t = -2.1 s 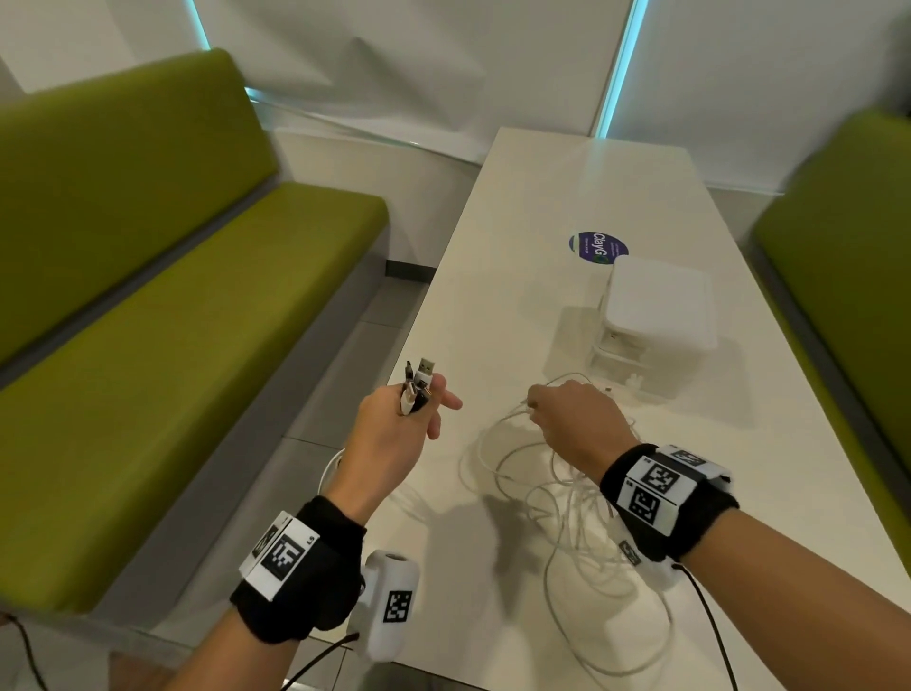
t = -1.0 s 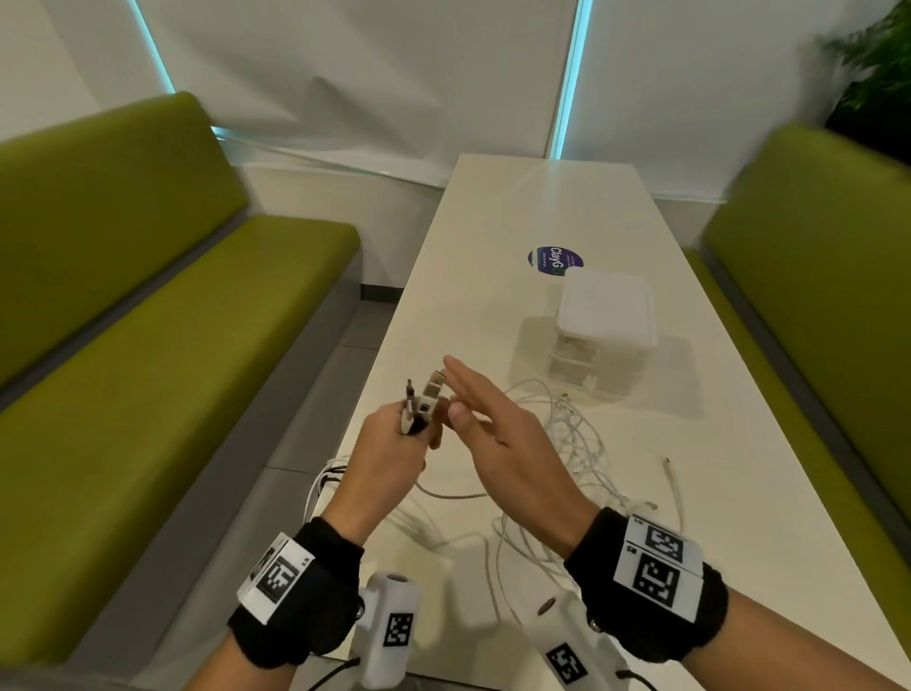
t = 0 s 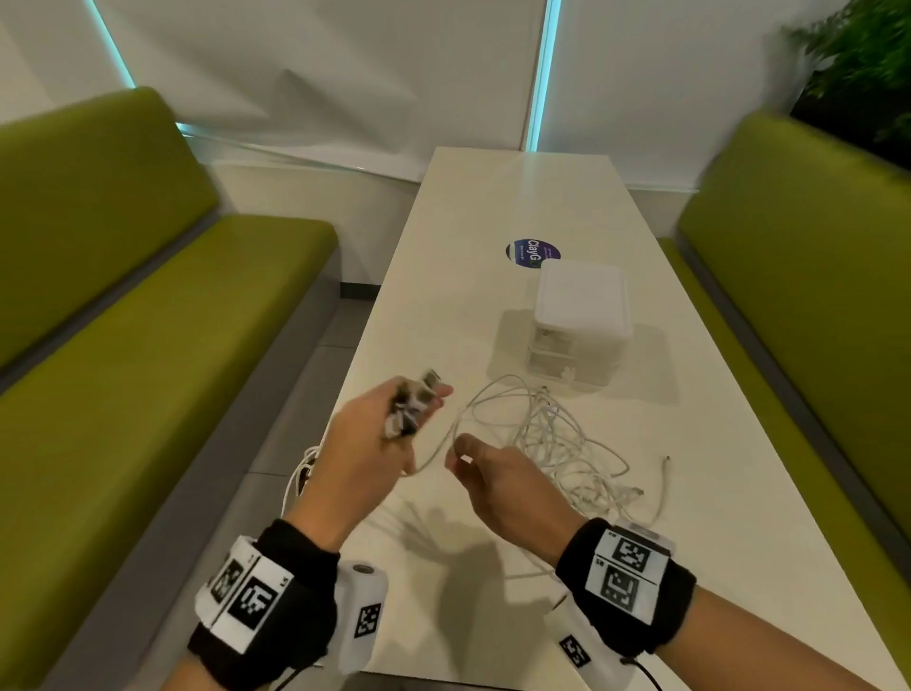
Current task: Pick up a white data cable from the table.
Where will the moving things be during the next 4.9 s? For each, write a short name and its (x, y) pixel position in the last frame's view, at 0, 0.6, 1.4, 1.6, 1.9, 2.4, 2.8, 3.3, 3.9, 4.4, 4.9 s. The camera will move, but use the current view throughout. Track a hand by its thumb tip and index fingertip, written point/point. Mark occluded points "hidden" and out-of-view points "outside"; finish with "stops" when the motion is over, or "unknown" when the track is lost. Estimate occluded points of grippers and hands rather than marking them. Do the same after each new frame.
bundle of black and white data cables: (410, 406) (330, 363) (456, 426) (465, 444) (450, 436) (345, 388) (460, 462) (418, 440) (232, 401) (287, 383) (339, 400)
white data cable: (444, 442) (450, 428) (483, 441) (486, 453) (477, 456) (445, 495) (487, 505) (451, 502) (298, 420) hidden hidden
left hand: (412, 415)/(446, 404) (348, 360)/(378, 372) (433, 436)/(478, 411) (444, 461)/(491, 438) (441, 449)/(473, 447) (350, 382)/(375, 375) (439, 471)/(484, 458) (407, 453)/(425, 471) (241, 414)/(248, 411) (297, 377)/(322, 385) (352, 389)/(374, 410)
right hand: (454, 461)/(452, 470) (480, 462)/(516, 504) (479, 438)/(523, 484) (473, 449)/(509, 483) (474, 462)/(536, 478) (499, 424)/(539, 465) (484, 439)/(499, 469) (446, 437)/(449, 443) (436, 442)/(441, 447) (502, 431)/(505, 430) (525, 450)/(520, 468)

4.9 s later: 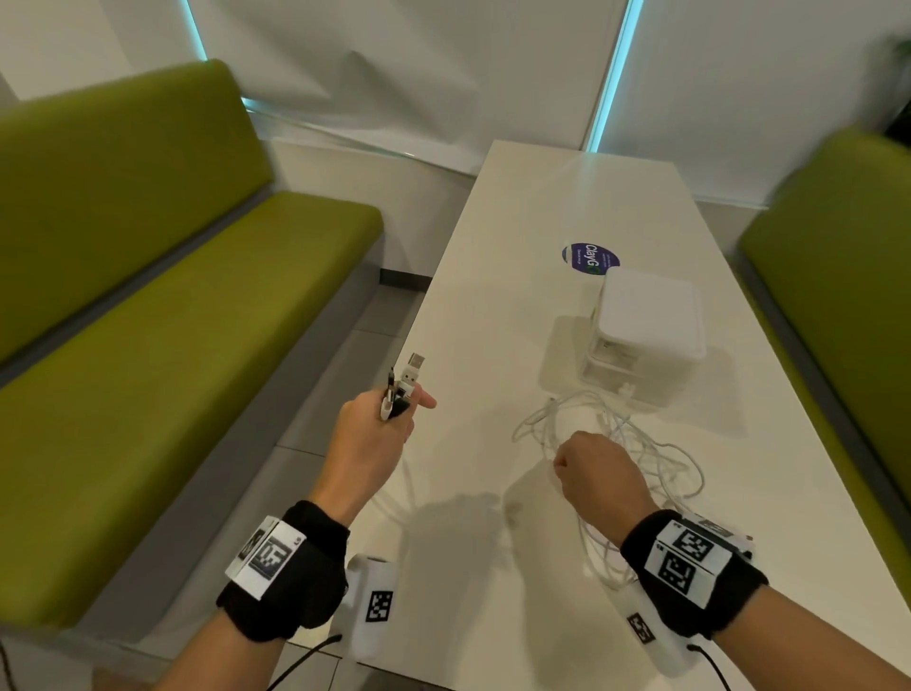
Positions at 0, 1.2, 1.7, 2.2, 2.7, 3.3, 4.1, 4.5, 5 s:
bundle of black and white data cables: (399, 393) (406, 391) (498, 444) (468, 405) (359, 366) (478, 424) (425, 394) (356, 380) (503, 458)
white data cable: (569, 442) (496, 491) (525, 473) (532, 453) (496, 408) (519, 429) (515, 427) (495, 413) (457, 406)
left hand: (412, 383)/(432, 407) (433, 366)/(442, 419) (531, 444)/(532, 440) (496, 399)/(481, 458) (390, 344)/(397, 377) (485, 422)/(514, 378) (450, 378)/(465, 409) (385, 357)/(415, 383) (485, 463)/(536, 427)
right hand: (579, 466)/(572, 485) (515, 495)/(563, 532) (517, 476)/(578, 505) (540, 468)/(595, 506) (552, 447)/(591, 486) (530, 445)/(575, 492) (547, 446)/(582, 479) (546, 441)/(591, 477) (520, 475)/(546, 501)

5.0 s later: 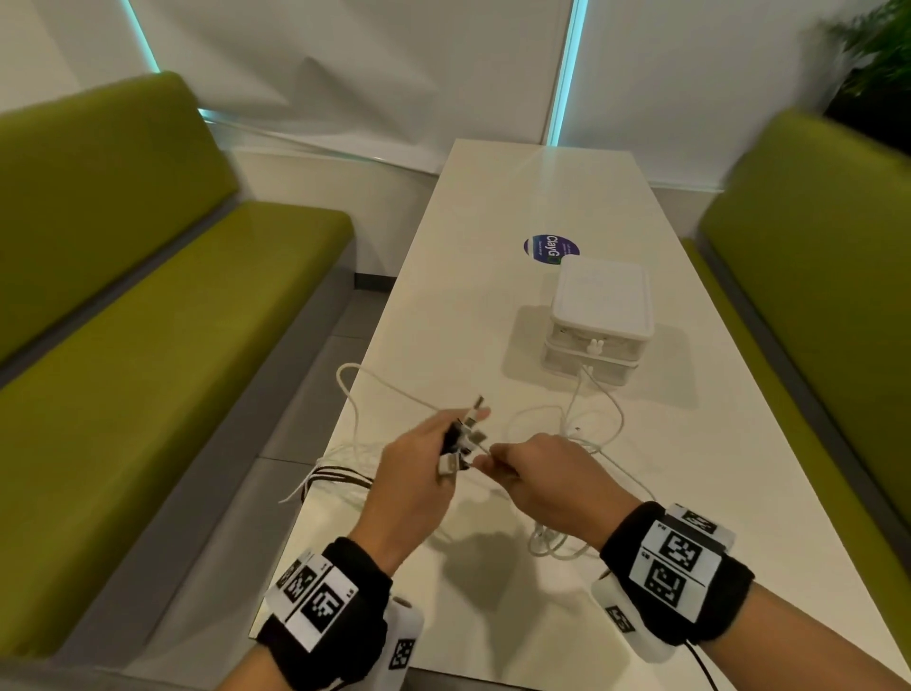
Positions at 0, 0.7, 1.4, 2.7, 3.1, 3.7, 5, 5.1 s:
bundle of black and white data cables: (458, 443) (433, 425) (479, 459) (457, 435) (439, 430) (373, 404) (229, 374) (293, 401)
white data cable: (413, 398) (482, 425) (500, 479) (491, 428) (477, 446) (382, 485) (258, 452) hidden
left hand: (442, 450)/(488, 411) (416, 438)/(454, 440) (465, 461)/(497, 417) (438, 446)/(474, 380) (432, 439)/(456, 442) (390, 403)/(401, 432) (235, 380)/(261, 375) (282, 411)/(311, 413)
right hand: (476, 458)/(505, 481) (505, 427)/(498, 445) (512, 438)/(506, 446) (499, 439)/(513, 458) (475, 444)/(486, 454) (412, 455)/(441, 428) (438, 449)/(440, 454) (443, 443)/(444, 451)

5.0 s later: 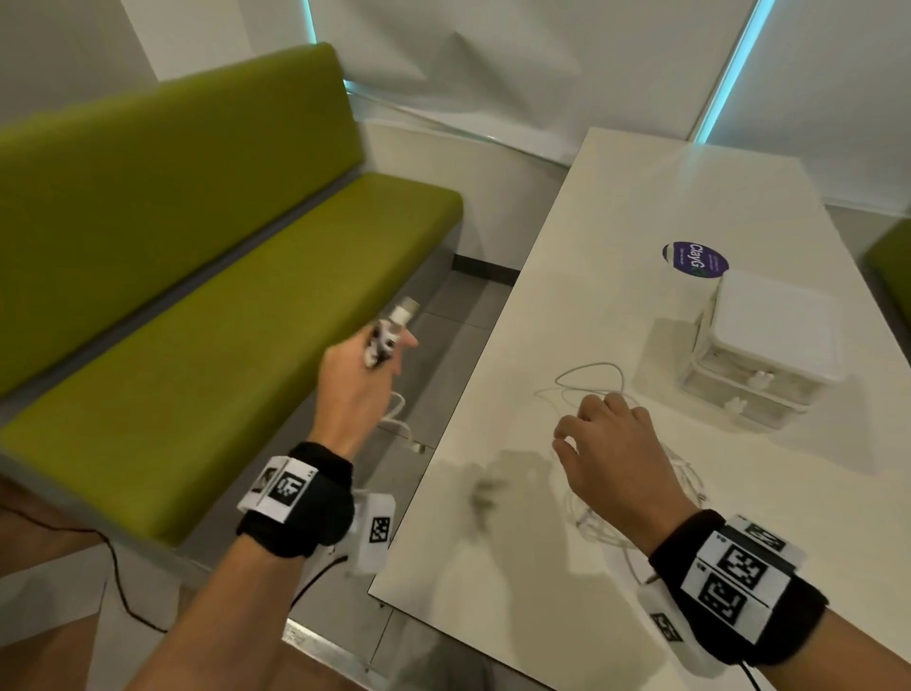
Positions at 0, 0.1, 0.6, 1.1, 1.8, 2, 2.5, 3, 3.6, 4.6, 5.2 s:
bundle of black and white data cables: (384, 341) (434, 377) (524, 400) (577, 403) (672, 417) (648, 397) (582, 350) (613, 398) (672, 463) (610, 428) (607, 422)
white data cable: (598, 385) (598, 385) (613, 426) (655, 467) (712, 504) (710, 512) (670, 452) (690, 471) (726, 547) (663, 456) (661, 450)
left hand: (387, 347)/(413, 347) (420, 385)/(449, 392) (543, 404)/(544, 413) (613, 391)/(639, 414) (720, 411)/(718, 460) (705, 384)/(710, 419) (627, 322)/(633, 380) (660, 383)/(698, 433) (692, 494)/(700, 513) (630, 408)/(641, 344) (595, 429)/(615, 447)
right hand: (568, 455)/(571, 462) (575, 451)/(574, 460) (597, 498)/(578, 498) (663, 471)/(656, 476) (723, 425)/(700, 393) (707, 442)/(703, 386) (686, 480)/(681, 501) (682, 475)/(663, 474) (710, 488)/(705, 489) (673, 450)/(682, 480) (656, 449)/(704, 494)

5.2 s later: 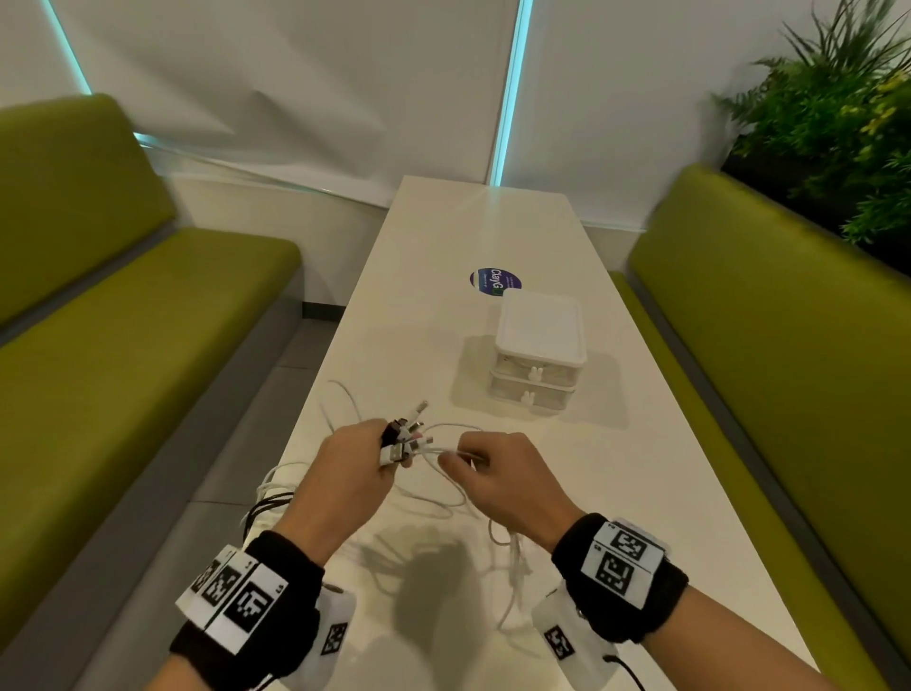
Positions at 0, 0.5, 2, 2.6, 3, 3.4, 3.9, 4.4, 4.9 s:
bundle of black and white data cables: (400, 440) (310, 397) (252, 386) (180, 394) (285, 402) (433, 436) (307, 373) (160, 380) (145, 391)
white data cable: (444, 453) (416, 387) (389, 401) (374, 411) (406, 405) (462, 402) (410, 401) (245, 411) hidden
left hand: (392, 449)/(408, 461) (317, 395)/(332, 389) (293, 367)/(307, 376) (215, 365)/(232, 366) (300, 397)/(319, 401) (415, 440)/(458, 388) (316, 379)/(332, 387) (174, 385)/(188, 380) (154, 397)/(173, 376)
right hand: (440, 454)/(479, 481) (466, 427)/(489, 471) (445, 423)/(496, 449) (476, 421)/(508, 452) (509, 389)/(529, 430) (458, 403)/(479, 438) (468, 441)/(497, 469) (424, 454)/(443, 470) (431, 444)/(439, 452)

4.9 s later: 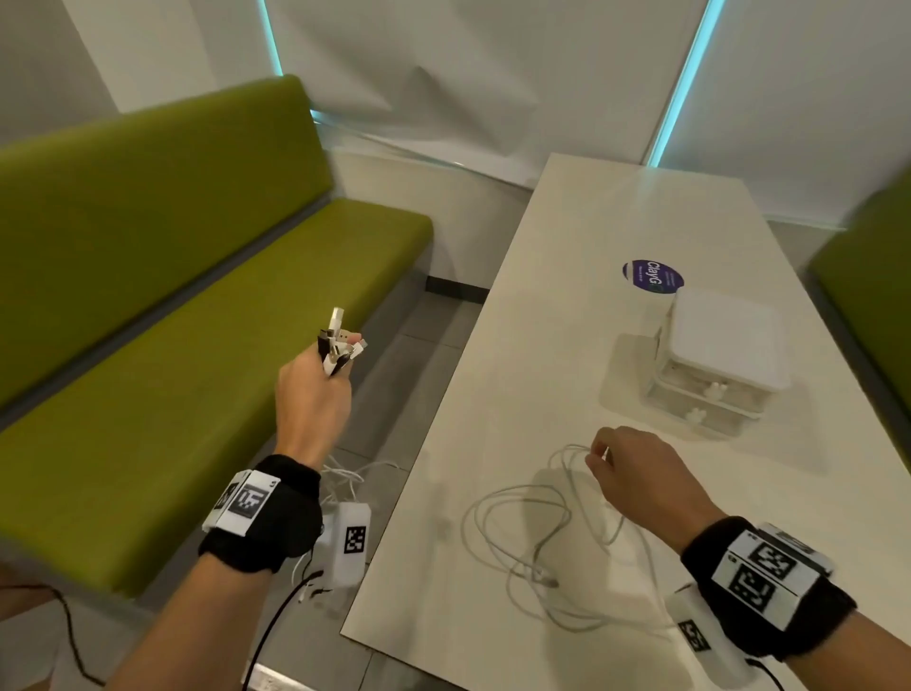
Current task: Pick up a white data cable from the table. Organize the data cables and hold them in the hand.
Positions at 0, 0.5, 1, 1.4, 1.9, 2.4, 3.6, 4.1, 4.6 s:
bundle of black and white data cables: (337, 349) (461, 377) (527, 394) (544, 382) (565, 393) (466, 344) (376, 341) (248, 293) (281, 265)
white data cable: (538, 541) (558, 518) (617, 474) (607, 523) (608, 532) (600, 507) (447, 471) (335, 423) hidden
left hand: (344, 356)/(360, 339) (475, 377)/(483, 406) (559, 385)/(587, 425) (581, 368)/(611, 400) (608, 390)/(611, 421) (501, 335)/(523, 359) (405, 339)/(425, 357) (275, 288)/(296, 299) (303, 256)/(316, 275)
right hand: (590, 448)/(595, 458) (575, 486)/(590, 483) (661, 448)/(637, 390) (643, 502)/(597, 467) (672, 495)/(610, 467) (638, 489)/(700, 539) (440, 425)/(451, 430) (350, 364)/(344, 363) (267, 356)/(262, 287)

